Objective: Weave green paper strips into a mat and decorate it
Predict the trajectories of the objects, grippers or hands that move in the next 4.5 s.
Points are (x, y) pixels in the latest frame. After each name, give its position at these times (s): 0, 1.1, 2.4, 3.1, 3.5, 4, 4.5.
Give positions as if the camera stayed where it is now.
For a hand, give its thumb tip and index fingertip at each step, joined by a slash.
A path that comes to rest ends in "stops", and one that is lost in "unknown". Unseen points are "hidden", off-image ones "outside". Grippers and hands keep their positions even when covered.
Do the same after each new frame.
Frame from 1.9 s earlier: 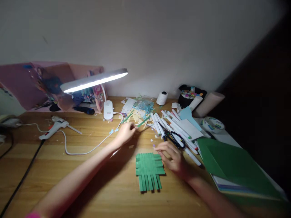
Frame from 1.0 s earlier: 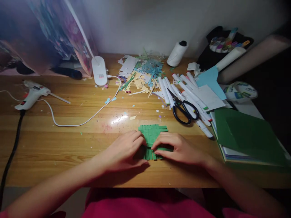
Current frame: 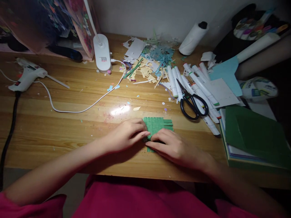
green paper strip: hidden hidden hidden hidden (152, 142) (156, 143) (161, 145)
left hand: (149, 134)/(147, 138) (146, 135)/(148, 138) (138, 146)/(151, 144) (146, 142)/(148, 140) (147, 142)/(149, 140) (141, 146)/(150, 146) (157, 144)/(154, 144)
right hand: (154, 148)/(147, 144) (156, 145)/(148, 143) (160, 147)/(157, 147) (154, 143)/(150, 143) (154, 144)/(151, 142) (156, 144)/(156, 144) (160, 149)/(156, 132)

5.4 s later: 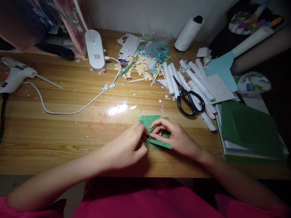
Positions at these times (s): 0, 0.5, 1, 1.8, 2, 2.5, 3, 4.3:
left hand: (144, 143)/(150, 139) (148, 138)/(152, 131) (145, 140)/(148, 142) (131, 112)/(133, 109) (107, 80)/(95, 62) (105, 78)/(95, 62) (104, 77)/(94, 61) (100, 72)/(81, 61)
right hand: (152, 135)/(151, 130) (156, 149)/(153, 142) (156, 141)/(154, 141) (153, 143)/(148, 145) (153, 143)/(149, 146) (153, 142)/(149, 146) (154, 142)/(150, 146) (155, 143)/(152, 140)

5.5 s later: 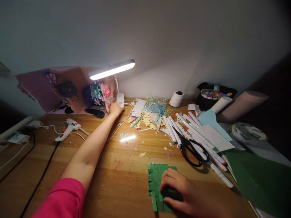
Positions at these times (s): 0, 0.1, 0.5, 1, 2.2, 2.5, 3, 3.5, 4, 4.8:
green woven paper mat: (161, 185) (160, 184) (161, 185) (161, 185) (160, 184) (161, 185) (161, 185) (161, 185) (161, 175) (164, 178)
left hand: (122, 107)/(119, 105) (123, 107)/(119, 105) (125, 105)/(118, 105) (125, 107)/(118, 106) (124, 114)/(120, 105) (125, 113)/(120, 104) (126, 113)/(120, 104) (126, 113)/(119, 104) (165, 194)/(166, 196) (167, 197)/(165, 198)
right hand: (167, 200)/(164, 194) (167, 200)/(163, 193) (167, 200)/(164, 194) (167, 199)/(163, 193) (169, 199)/(160, 188) (166, 200)/(163, 193) (167, 199)/(164, 194) (166, 200)/(164, 193) (173, 197)/(171, 194) (175, 197)/(175, 198)

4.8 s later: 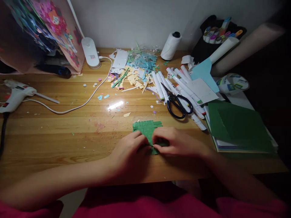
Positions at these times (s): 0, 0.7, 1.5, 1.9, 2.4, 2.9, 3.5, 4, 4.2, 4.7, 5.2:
green paper strip: hidden (153, 146) (157, 144) (154, 140) (152, 143) (155, 146) (156, 148) (156, 143) stops
left hand: (148, 146)/(147, 147) (146, 143)/(146, 147) (149, 148)/(148, 146) (143, 145)/(146, 145) (141, 145)/(145, 142) (147, 143)/(145, 146) (148, 150)/(148, 151) (150, 144)/(150, 146) (152, 146)/(150, 147) (152, 143)/(150, 145) (154, 147)/(151, 147)
right hand: (156, 146)/(155, 147) (153, 148)/(152, 143) (156, 150)/(151, 141) (157, 145)/(153, 141) (149, 137)/(148, 134) (151, 141)/(152, 138) (159, 145)/(159, 145) (162, 144)/(163, 143) (163, 145)/(168, 143) (163, 150)/(160, 144) (159, 142)/(158, 141)

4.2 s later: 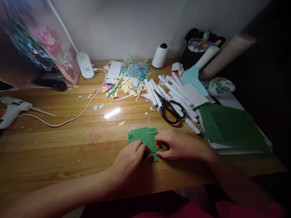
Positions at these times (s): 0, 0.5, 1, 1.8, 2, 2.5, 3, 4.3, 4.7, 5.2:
left hand: (148, 154)/(146, 156) (148, 151)/(147, 153) (150, 155)/(147, 155) (148, 150)/(147, 153) (146, 157)/(149, 154) (149, 184)/(153, 172) (151, 183)/(162, 168) (146, 192)/(151, 171) (143, 187)/(144, 168) (144, 188)/(147, 166)
right hand: (159, 153)/(163, 150) (159, 158)/(156, 152) (155, 150)/(154, 148) (153, 149)/(154, 149) (157, 153)/(155, 155) (153, 152)/(156, 152) (151, 152)/(153, 152) (150, 156)/(147, 153) (149, 157)/(141, 148) (147, 150)/(140, 147)

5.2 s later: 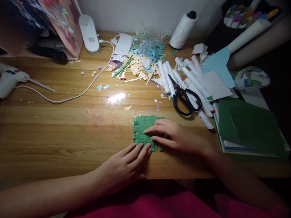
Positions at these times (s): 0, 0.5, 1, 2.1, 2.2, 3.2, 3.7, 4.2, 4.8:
left hand: (145, 173)/(150, 153) (142, 172)/(151, 154) (146, 174)/(156, 152) (150, 180)/(157, 151) (151, 177)/(159, 151) (154, 172)/(164, 146) (154, 180)/(163, 144) (156, 173)/(162, 137) (153, 189)/(165, 153)
right hand: (153, 138)/(145, 135) (153, 140)/(147, 136) (155, 142)/(146, 131) (154, 133)/(153, 131) (155, 129)/(153, 129) (161, 132)/(156, 124) (161, 131)/(156, 123) (161, 132)/(156, 125) (161, 131)/(156, 126)

